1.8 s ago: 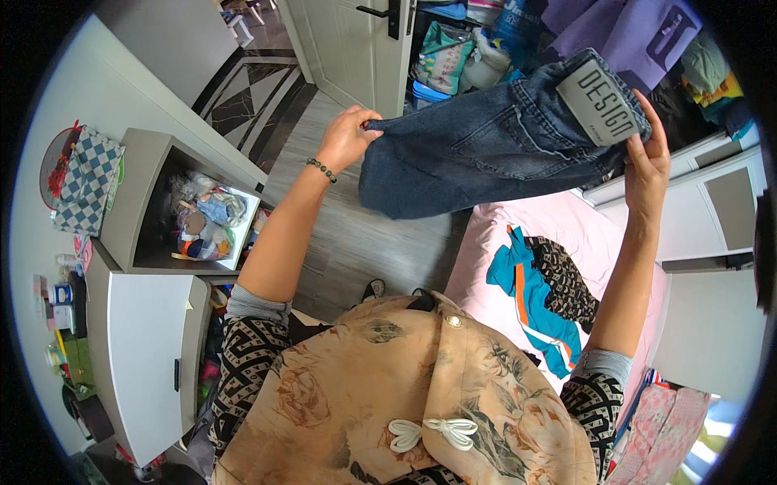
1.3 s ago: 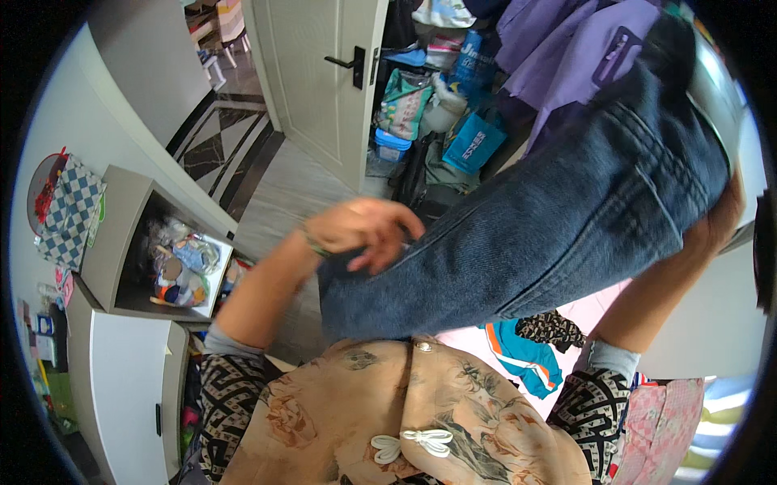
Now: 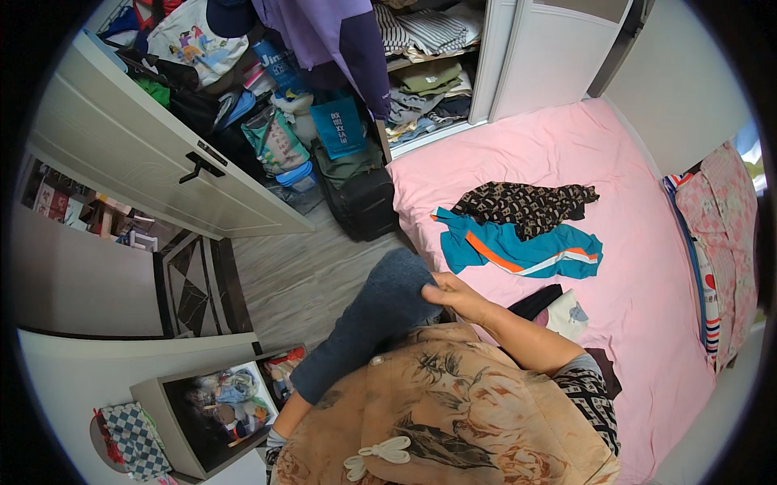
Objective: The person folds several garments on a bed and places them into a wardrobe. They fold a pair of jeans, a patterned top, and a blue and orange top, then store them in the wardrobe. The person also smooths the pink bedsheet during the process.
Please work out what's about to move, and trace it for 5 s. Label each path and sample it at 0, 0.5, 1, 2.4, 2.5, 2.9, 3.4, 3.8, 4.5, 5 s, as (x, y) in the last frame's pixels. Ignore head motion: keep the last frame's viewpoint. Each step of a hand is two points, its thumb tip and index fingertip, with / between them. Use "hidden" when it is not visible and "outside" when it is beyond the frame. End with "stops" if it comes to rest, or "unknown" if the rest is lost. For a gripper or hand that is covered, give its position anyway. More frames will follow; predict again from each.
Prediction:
blue denim jeans: (370, 315) (375, 303) (386, 310) (272, 346) (310, 352) (401, 355) (402, 326) (396, 245) (415, 280) (359, 236)
left hand: (314, 318)/(330, 309) (292, 319)/(315, 304) (336, 361)/(342, 356) (332, 297)/(335, 290) (399, 344)/(416, 341) (381, 327)/(398, 300) (346, 342)/(348, 332) (319, 270)/(331, 267) (391, 316)/(387, 283) (308, 232)/(331, 224)
right hand: (422, 287)/(407, 295) (410, 266)/(403, 269) (453, 328)/(448, 327) (345, 453)/(339, 440) (352, 362)/(330, 361) (404, 347)/(392, 350) (459, 326)/(448, 325) (470, 260)/(459, 264) (401, 251)/(401, 259) (412, 226)/(393, 228)

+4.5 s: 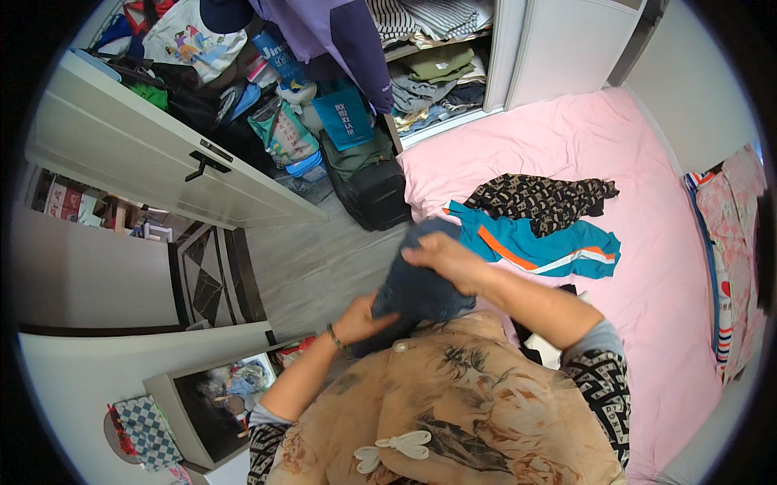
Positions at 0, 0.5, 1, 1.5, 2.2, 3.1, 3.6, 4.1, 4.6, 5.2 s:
blue denim jeans: (419, 285) (362, 237) (419, 195) (463, 165) (503, 183) (510, 181) (498, 173) (500, 144) (500, 125) (489, 125)
white sliding wardrobe door: (501, 53) (501, 53) (501, 53) (501, 53) (501, 53) (521, 10) (517, 16) (512, 3) stops
left hand: (394, 320)/(391, 285) (309, 234)/(333, 225) (383, 189)/(386, 168) (433, 156)/(434, 140) (490, 46)/(476, 36) (542, 3)/outside (524, 5)/outside (473, 102)/(482, 115) (433, 110)/(465, 115) (459, 115)/(469, 106)
right hand: (404, 256)/(404, 265) (417, 226)/(397, 229) (471, 192)/(454, 191) (533, 167)/(496, 168) (534, 215)/(528, 205) (532, 205)/(528, 201) (524, 196)/(520, 192) (533, 166)/(529, 159) (530, 157)/(525, 150) (521, 171)/(517, 168)

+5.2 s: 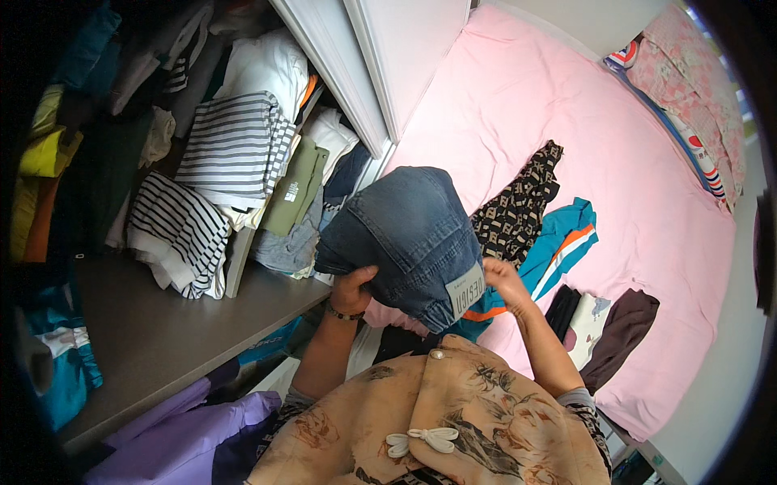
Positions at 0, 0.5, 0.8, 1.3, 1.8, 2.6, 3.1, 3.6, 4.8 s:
blue denim jeans: (407, 246) (428, 262) (411, 263) (418, 274) (407, 272) (336, 155) hidden hidden hidden
left hand: (369, 273)/(368, 243) (388, 276)/(399, 244) (377, 270)/(386, 249) (401, 279)/(396, 242) (380, 269)/(398, 262) (307, 138)/(296, 137) (294, 122)/(282, 120) (303, 118)/(292, 117) (352, 145)/(345, 132)
right hand: (476, 275)/(467, 264) (468, 229)/(446, 231) (463, 229)/(467, 220) (437, 242)/(408, 253) (417, 246)/(410, 242) (458, 266)/(451, 271) (464, 269)/(458, 274) (473, 274)/(467, 278) (480, 292)/(476, 296)

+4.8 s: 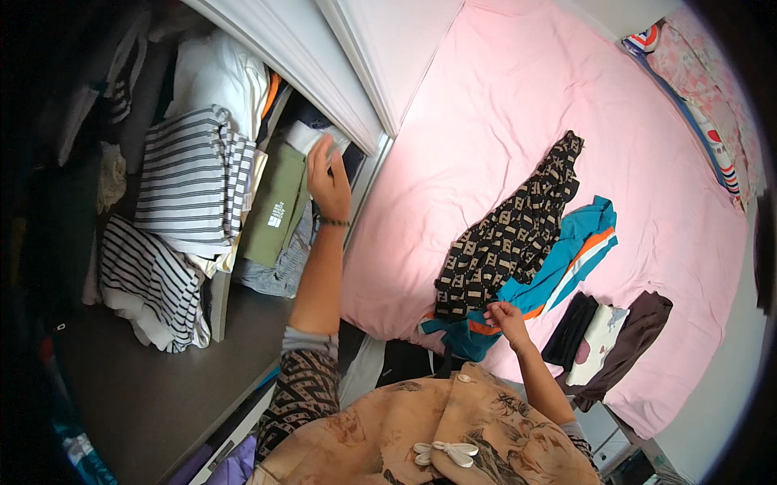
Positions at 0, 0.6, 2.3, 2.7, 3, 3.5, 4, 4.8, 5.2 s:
black and tan patterned top: (510, 238) (510, 238) (510, 238) (514, 228) (597, 250) (578, 267) (562, 263) stops
blue top with orange and white stripes: (559, 267) (559, 267) (559, 267) (559, 263) (566, 302) (600, 315) (613, 240) stops
white sliding wardrobe door: (303, 67) outside (310, 137) stops
left hand: (337, 152)/(328, 136) (358, 28)/(322, 35) (422, 327)/(427, 307) (410, 339)/(418, 315) (413, 335)/(421, 312) (410, 302)/(409, 295) (454, 204)/(432, 171) (455, 212)/(428, 173) (451, 210)/(429, 182)
right hand: (492, 305)/(486, 308) (483, 305)/(477, 308) (511, 296)/(517, 300) (486, 274)/(506, 266) (618, 309)/(629, 300) (581, 341)/(588, 337) (562, 171)/(570, 158) (566, 101)/(577, 93) (568, 98)/(576, 88)

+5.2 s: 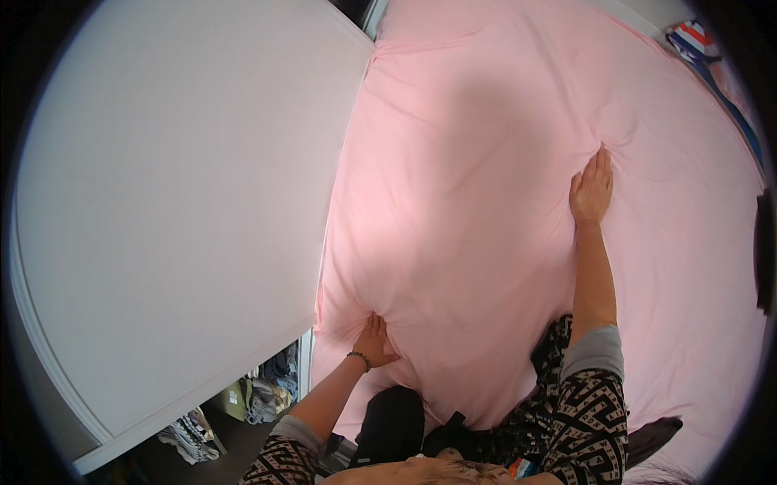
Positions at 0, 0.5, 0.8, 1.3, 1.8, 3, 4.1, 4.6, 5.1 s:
pink bedsheet: (516, 230) (516, 230) (529, 188) (529, 182) (534, 170) (529, 172) (518, 176) stops
left hand: (397, 360)/(380, 321) (431, 49)/(388, 32) (442, 44)/(402, 39) (426, 31)/(391, 24) (438, 9)/(418, 12) (445, 62)/(421, 71) (432, 118)/(407, 123) (418, 148)/(395, 135) (394, 162)/(389, 178)
right hand: (581, 172)/(596, 150) (584, 177)/(598, 155) (583, 178)/(599, 158) (586, 186)/(602, 166) (583, 179)/(599, 160) (587, 171)/(601, 153) (588, 174)/(604, 157) (591, 172)/(605, 155) (586, 178)/(602, 161)

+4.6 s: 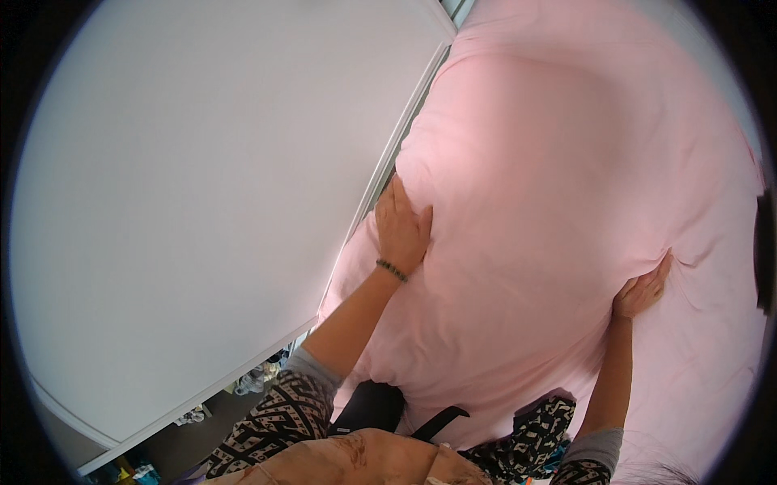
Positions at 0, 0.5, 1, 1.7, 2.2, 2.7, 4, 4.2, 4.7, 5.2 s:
pink bedsheet: (546, 236) (547, 226) (578, 256) (597, 277) (581, 265) (562, 239) (568, 249) (560, 240) (565, 220) (567, 218)
left hand: (426, 203)/(395, 181) (398, 204)/(393, 214) (445, 202)/(427, 163) (432, 180)/(417, 144) (435, 183)/(419, 146) (434, 187)/(418, 149) (433, 194)/(417, 155) (432, 197)/(416, 157) (417, 15)/(412, 9) outside/(395, 2)
right hand: (640, 270)/(663, 251) (631, 272)/(657, 254) (628, 268)/(662, 246) (480, 51)/(507, 31) (541, 168)/(543, 164) (563, 70)/(569, 77) (667, 184)/(688, 180) (622, 156)/(659, 147) (618, 170)/(650, 152) (623, 177)/(653, 157)

